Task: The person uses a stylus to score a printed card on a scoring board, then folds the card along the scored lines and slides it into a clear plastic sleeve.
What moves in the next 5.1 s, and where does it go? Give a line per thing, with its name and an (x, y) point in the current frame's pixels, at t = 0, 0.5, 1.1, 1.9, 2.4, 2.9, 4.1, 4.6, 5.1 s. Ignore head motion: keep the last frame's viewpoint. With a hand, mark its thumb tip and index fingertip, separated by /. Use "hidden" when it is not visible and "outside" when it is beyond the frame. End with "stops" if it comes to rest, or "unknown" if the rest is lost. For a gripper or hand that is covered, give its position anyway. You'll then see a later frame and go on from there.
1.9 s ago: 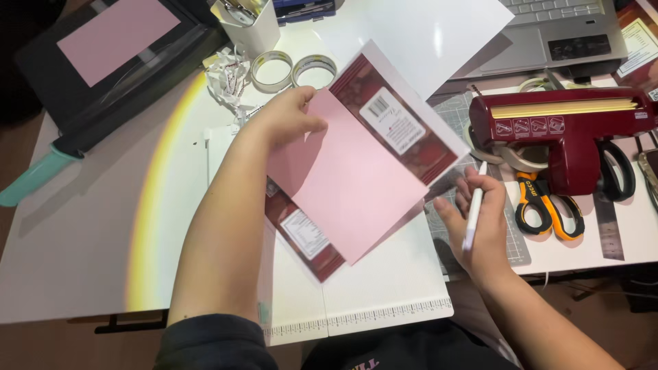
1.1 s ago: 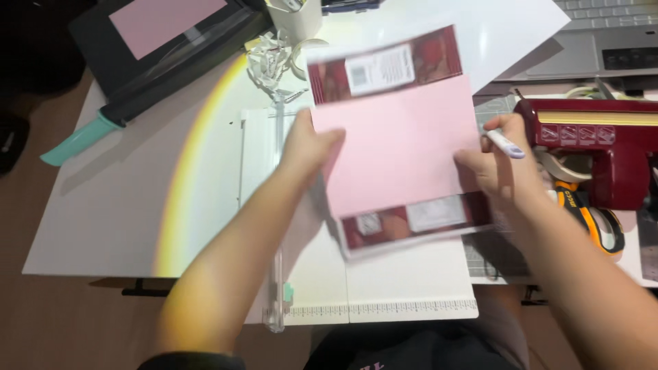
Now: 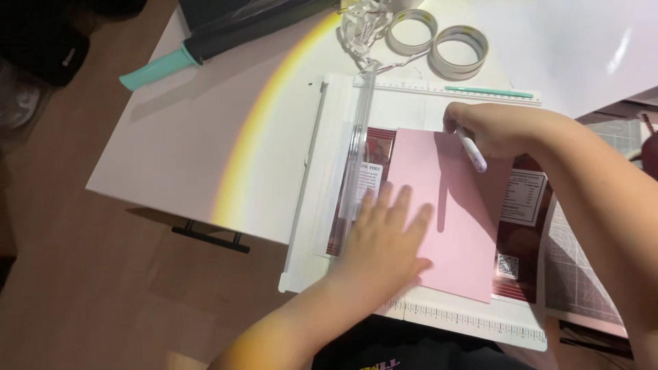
dark red printed sheet: (442, 213) (436, 209) (437, 210) (431, 215) (432, 214) (426, 211) stops
white scoring stylus: (470, 149) (460, 134) (466, 133) stops
left hand: (430, 265)/(428, 203) (430, 282)/(435, 228) (337, 199)/(343, 180) (315, 212)/(320, 192) (299, 209)/(312, 188) (318, 212)/(323, 194) (311, 217)/(318, 197) (312, 217)/(318, 196) (322, 175)/(338, 160)
right hand: (491, 135)/(453, 139) (445, 140)/(454, 122) (446, 144)/(458, 126) (444, 150)/(456, 133) (447, 149)/(462, 129) (445, 148)/(460, 127) (441, 148)/(457, 126) (445, 149)/(458, 129) (444, 149)/(454, 132)

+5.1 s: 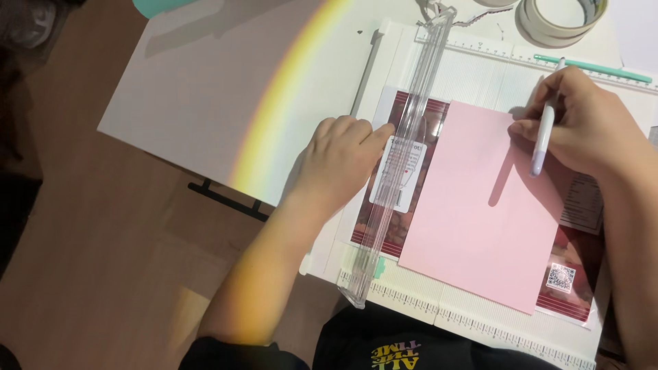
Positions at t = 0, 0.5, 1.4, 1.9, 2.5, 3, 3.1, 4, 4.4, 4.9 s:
pink card: (487, 207) (488, 208) (487, 206) (481, 207) (490, 204) (474, 203) (474, 203) (470, 199) (465, 203) (464, 199)
white scoring stylus: (548, 119) (550, 122) (536, 125) (645, 128) (572, 197) (579, 192) stops
left hand: (364, 147)/(386, 131) (370, 151)/(385, 142) (485, 243)/(502, 179) (475, 245)/(502, 180) (485, 242)/(517, 178) (477, 253)/(512, 166) (478, 254)/(510, 166) (501, 251)/(519, 156) (500, 255)/(530, 158) (487, 255)/(543, 154)
right hand: (518, 131)/(536, 110) (521, 133)/(537, 113) (518, 125)/(537, 110) (609, 125)/(643, 99) (553, 184)/(577, 175) (557, 184)/(583, 174) (558, 184)/(584, 175) (535, 198)/(579, 170) (536, 199)/(582, 172) (535, 197)/(575, 167)

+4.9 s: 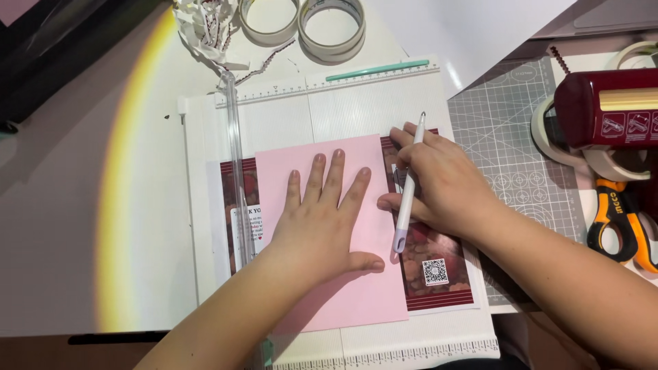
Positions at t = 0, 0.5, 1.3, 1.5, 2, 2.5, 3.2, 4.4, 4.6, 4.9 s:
white scoring stylus: (410, 184) (409, 184) (410, 185) (410, 186) (410, 185) (410, 184) (409, 185) (418, 229) stops
left hand: (385, 268)/(363, 169) (383, 266)/(364, 168) (383, 267)/(365, 168) (383, 267)/(364, 168) (384, 267)/(365, 168) (386, 266)/(365, 168) (386, 266)/(366, 169) (386, 252)/(368, 170) stops
right hand: (382, 207)/(400, 165) (382, 210)/(396, 164) (382, 210)/(395, 165) (383, 210)/(395, 166) (382, 210)/(397, 167) (383, 211)/(398, 167) (384, 212)/(403, 169) (391, 289)/(410, 211) stops

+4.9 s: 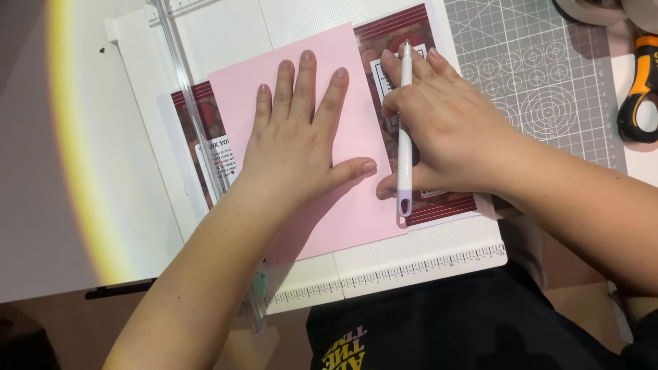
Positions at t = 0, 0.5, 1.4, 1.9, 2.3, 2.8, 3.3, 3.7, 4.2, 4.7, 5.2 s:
white scoring stylus: (406, 131) (405, 131) (405, 131) (407, 132) (406, 137) (406, 136) (520, 32) (404, 116) (396, 123) stops
left hand: (375, 166)/(341, 70) (371, 167)/(340, 72) (373, 168)/(339, 71) (372, 168)/(340, 71) (374, 168)/(339, 72) (375, 171)/(340, 70) (385, 171)/(345, 58) (384, 170)/(338, 56) stops
right hand: (383, 203)/(394, 118) (383, 199)/(396, 115) (383, 200)/(396, 115) (383, 200)/(397, 117) (383, 197)/(395, 121) (382, 193)/(395, 120) (452, 7)/(450, 0) (372, 118)/(387, 95) (370, 116)/(387, 107) stops

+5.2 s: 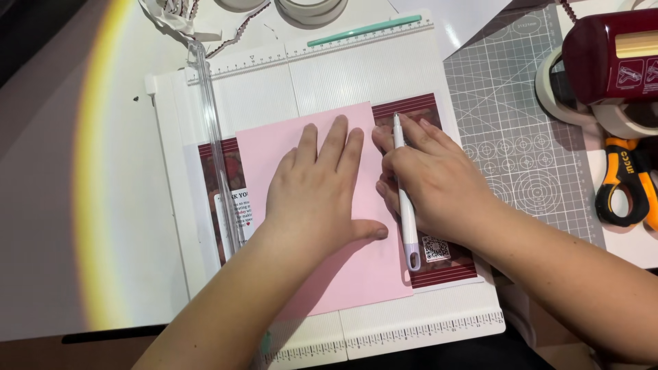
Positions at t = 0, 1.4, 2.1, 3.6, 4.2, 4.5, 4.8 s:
dark red printed sheet: (331, 207) (332, 205) (332, 205) (330, 206) (344, 207) stops
white scoring stylus: (405, 192) (444, 134) (446, 170) (416, 162) (417, 161) (414, 159) (412, 157)
left hand: (386, 233)/(354, 130) (391, 236)/(358, 128) (392, 237)/(358, 130) (384, 235)/(353, 130) (375, 226)/(344, 149) (229, 219)/(215, 175) (204, 259)/(196, 233)
right hand: (382, 186)/(395, 177) (395, 119)/(402, 118) (402, 152)/(407, 142) (379, 168)/(389, 136) (390, 164)/(392, 137) (388, 163)/(387, 136) (387, 160)/(387, 134)

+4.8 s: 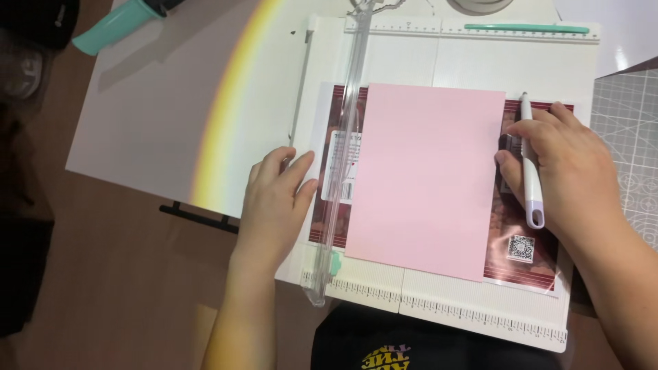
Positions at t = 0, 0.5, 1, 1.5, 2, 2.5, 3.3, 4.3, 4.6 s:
pink card: (427, 180) (427, 179) (425, 179) (432, 182) (440, 186) (448, 191) (451, 191) (446, 186) (446, 184)
dark red printed sheet: (437, 185) (438, 184) (436, 184) (447, 187) (455, 192) (465, 197) (469, 197) (457, 194) (457, 192)
white scoring stylus: (531, 161) (532, 162) (535, 164) (550, 167) (513, 183) (524, 185) (527, 186) (522, 181) (522, 180)
left hand: (311, 181)/(312, 158) (302, 177)/(311, 158) (315, 183)/(311, 158) (319, 188)/(320, 160) (327, 191)/(327, 160) (349, 211)/(344, 166) (313, 195)/(316, 166) (316, 199)/(324, 169) (315, 198)/(324, 170)
right hand: (503, 156)/(512, 132) (506, 156)/(512, 132) (509, 158)/(518, 136) (519, 159)/(529, 137) (467, 211)/(488, 156) (483, 213)/(500, 154) (479, 216)/(500, 159) (478, 209)/(499, 148) (477, 210)/(498, 152)

